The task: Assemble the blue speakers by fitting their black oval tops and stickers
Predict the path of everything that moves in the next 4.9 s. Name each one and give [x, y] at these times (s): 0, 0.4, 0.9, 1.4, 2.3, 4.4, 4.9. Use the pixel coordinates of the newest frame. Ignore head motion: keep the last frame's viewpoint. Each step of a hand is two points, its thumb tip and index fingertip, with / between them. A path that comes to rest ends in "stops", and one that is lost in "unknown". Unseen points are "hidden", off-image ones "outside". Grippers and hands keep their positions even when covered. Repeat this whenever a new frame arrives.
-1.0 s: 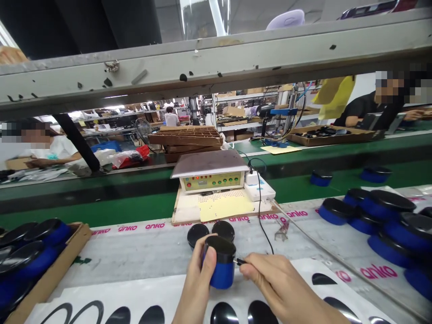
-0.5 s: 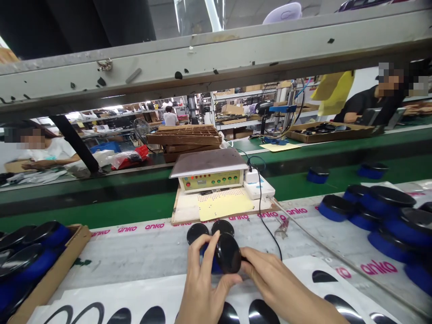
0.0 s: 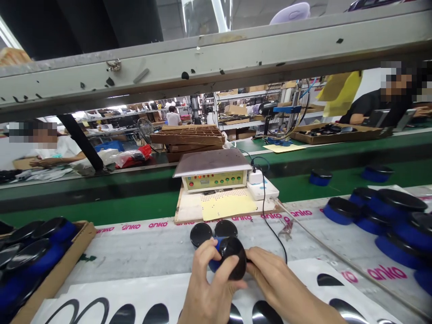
blue speaker with black top: [228, 258] [228, 256] [230, 257] [210, 250] [251, 236] stops
black charging cable: [269, 225] [268, 224] [266, 224] [279, 226] [310, 218] [304, 217] [308, 216]
left hand: [235, 274]/[234, 259] [233, 273]/[232, 258] [231, 274]/[236, 276] [222, 259]/[203, 224] unknown
right hand: [247, 262]/[242, 273] [248, 262]/[240, 269] [250, 260]/[243, 269] [264, 254]/[257, 254] [338, 202]/[343, 213] [332, 205]/[334, 213] [332, 205]/[347, 207]

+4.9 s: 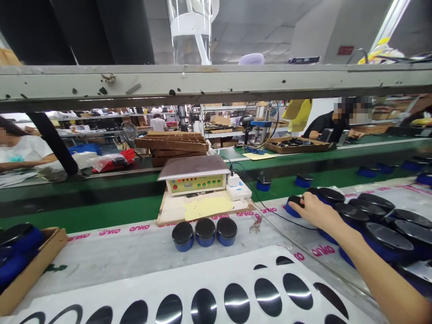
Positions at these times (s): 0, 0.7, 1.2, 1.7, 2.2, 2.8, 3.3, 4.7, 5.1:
blue oval speaker with black top: [295, 206] [213, 257] [189, 248] [202, 252] [198, 250] [201, 246] [200, 248] [251, 225] [251, 225]
black charging cable: [273, 212] [234, 204] [241, 211] [233, 214] [239, 214] [243, 214] [243, 211] [238, 175] [248, 200]
right hand: [290, 201]/[300, 203] [222, 264]/[223, 241] [220, 249]/[218, 259] [219, 255]/[234, 274] [219, 258]/[233, 274] [219, 251]/[217, 262] [218, 253]/[215, 263] [236, 206]/[245, 205] [191, 239]/[199, 234]

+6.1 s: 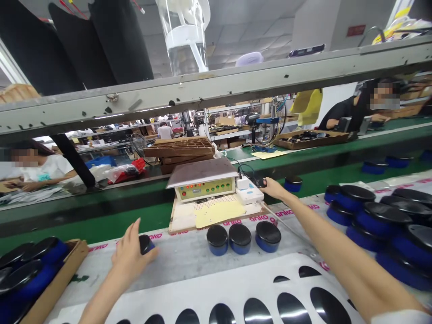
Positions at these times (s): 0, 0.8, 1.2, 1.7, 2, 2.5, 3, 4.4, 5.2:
blue speaker with black top: [261, 183] [225, 230] [203, 236] [206, 238] [208, 236] [213, 245] [202, 236] hidden hidden
blue oval speaker with black top: [293, 184] [293, 184] [293, 184] [293, 184] [293, 184] [293, 184] [293, 184] [205, 246] [205, 233]
black charging cable: [246, 168] [218, 197] [216, 198] [225, 204] [218, 198] [211, 200] [218, 202] [224, 202] [226, 198]
left hand: [157, 243]/[147, 225] [220, 217]/[228, 218] [194, 218]/[212, 221] [208, 235]/[199, 217] [226, 261]/[201, 218] [214, 259]/[216, 255] [208, 252]/[203, 218] [189, 217]/[223, 226] [214, 254]/[204, 220]
right hand: [258, 181]/[260, 178] [242, 188]/[251, 202] [233, 234]/[244, 247] [230, 246]/[244, 263] [227, 239]/[227, 251] [223, 239]/[219, 248] [218, 242]/[226, 252] [233, 246]/[246, 264] [225, 235]/[223, 246]

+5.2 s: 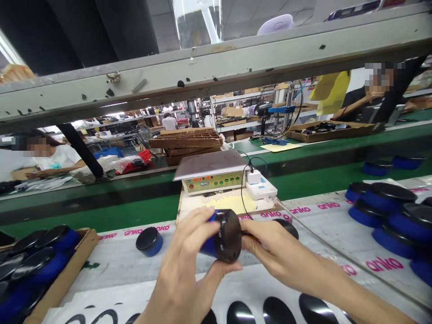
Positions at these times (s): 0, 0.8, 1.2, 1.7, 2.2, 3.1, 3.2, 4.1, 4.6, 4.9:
blue speaker with black top: hidden hidden [204, 232] [204, 232] [200, 233] [210, 248] [200, 231] [203, 237] [206, 238] [206, 238]
blue oval speaker with black top: [222, 236] [216, 246] [234, 267] [113, 268] stops
black charging cable: [242, 193] [240, 195] [240, 192] [237, 192] [236, 191] [241, 189] [243, 180] [233, 196] [309, 225] [317, 230]
left hand: [232, 258]/[222, 221] [219, 263]/[210, 214] [239, 293]/[236, 245] [210, 244]/[207, 219] [208, 246]/[202, 222] [220, 244]/[220, 208] [202, 227]/[194, 192] [209, 246]/[209, 219] [160, 237]/[159, 224] [152, 233]/[147, 217]
right hand: [241, 235]/[239, 247] [238, 249]/[248, 262] [249, 212]/[260, 218] [222, 239]/[228, 230] [215, 234]/[222, 227] [212, 229]/[226, 223] [211, 216]/[229, 210] [220, 242]/[223, 235] [329, 196]/[337, 195] [342, 213]/[346, 211]

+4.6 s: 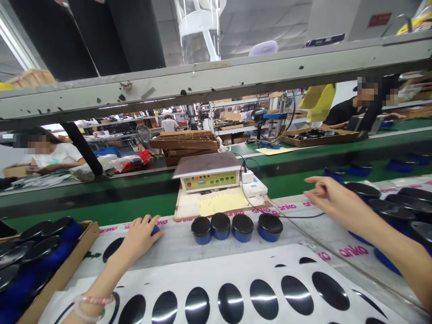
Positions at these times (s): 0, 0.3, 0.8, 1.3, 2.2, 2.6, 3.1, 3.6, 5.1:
blue speaker with black top: [154, 230] [143, 231] [135, 233] stops
blue speaker with black top: [221, 226] [221, 226] [221, 226] [221, 226] hidden hidden hidden hidden [235, 217]
blue oval speaker with black top: [270, 227] [270, 227] [266, 217] [257, 212] stops
blue speaker with black top: [201, 229] [201, 229] [201, 229] [201, 229] hidden hidden hidden hidden [219, 215]
blue oval speaker with black top: hidden hidden hidden [430, 241] [217, 223] [216, 223] [215, 218] [213, 220] [250, 239]
black charging cable: [290, 216] [297, 220] [243, 186] [302, 227] [268, 191] [262, 191] [257, 189] [255, 190] [271, 195]
left hand: [159, 229]/[158, 218] [151, 226]/[147, 212] [248, 238]/[242, 210] [253, 229]/[245, 203] [204, 202]/[219, 203] [210, 210]/[213, 202] [223, 231]/[219, 206] [219, 236]/[216, 220] [225, 227]/[218, 206]
right hand: [307, 190]/[313, 190] [318, 206]/[321, 204] [264, 220]/[268, 221] [414, 226]/outside [240, 214]/[250, 231] [236, 224]/[245, 237] [233, 219]/[230, 228] [228, 225]/[229, 232] [234, 217]/[232, 211]

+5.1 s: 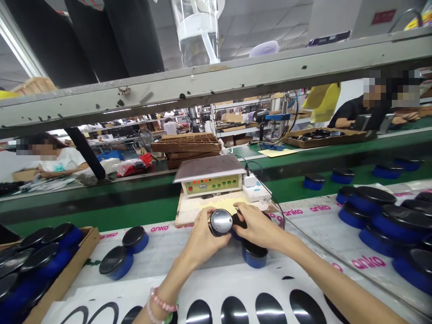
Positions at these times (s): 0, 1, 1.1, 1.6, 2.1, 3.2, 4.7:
blue speaker with black top: [238, 224] [222, 237] [222, 237] [227, 230] [225, 244] [227, 251] hidden
blue oval speaker with black top: [262, 219] [262, 219] [262, 219] [262, 219] [262, 219] [258, 220] [234, 232]
blue speaker with black top: [221, 222] [203, 230] [202, 223] [203, 225] [203, 231] [204, 235] [219, 253]
black charging cable: [276, 202] [263, 200] [262, 199] [259, 199] [262, 204] [276, 234] [253, 201]
left hand: [228, 235]/[220, 212] [207, 242]/[207, 222] [206, 237]/[207, 215] [210, 239]/[206, 219] [209, 249]/[205, 219] [203, 245]/[210, 219] [252, 253]/[222, 208]
right hand: [237, 224]/[235, 218] [236, 226]/[241, 222] [237, 227]/[240, 224] [229, 239]/[228, 225] [231, 256]/[231, 246] [260, 226]/[261, 223] [240, 207]/[234, 212]

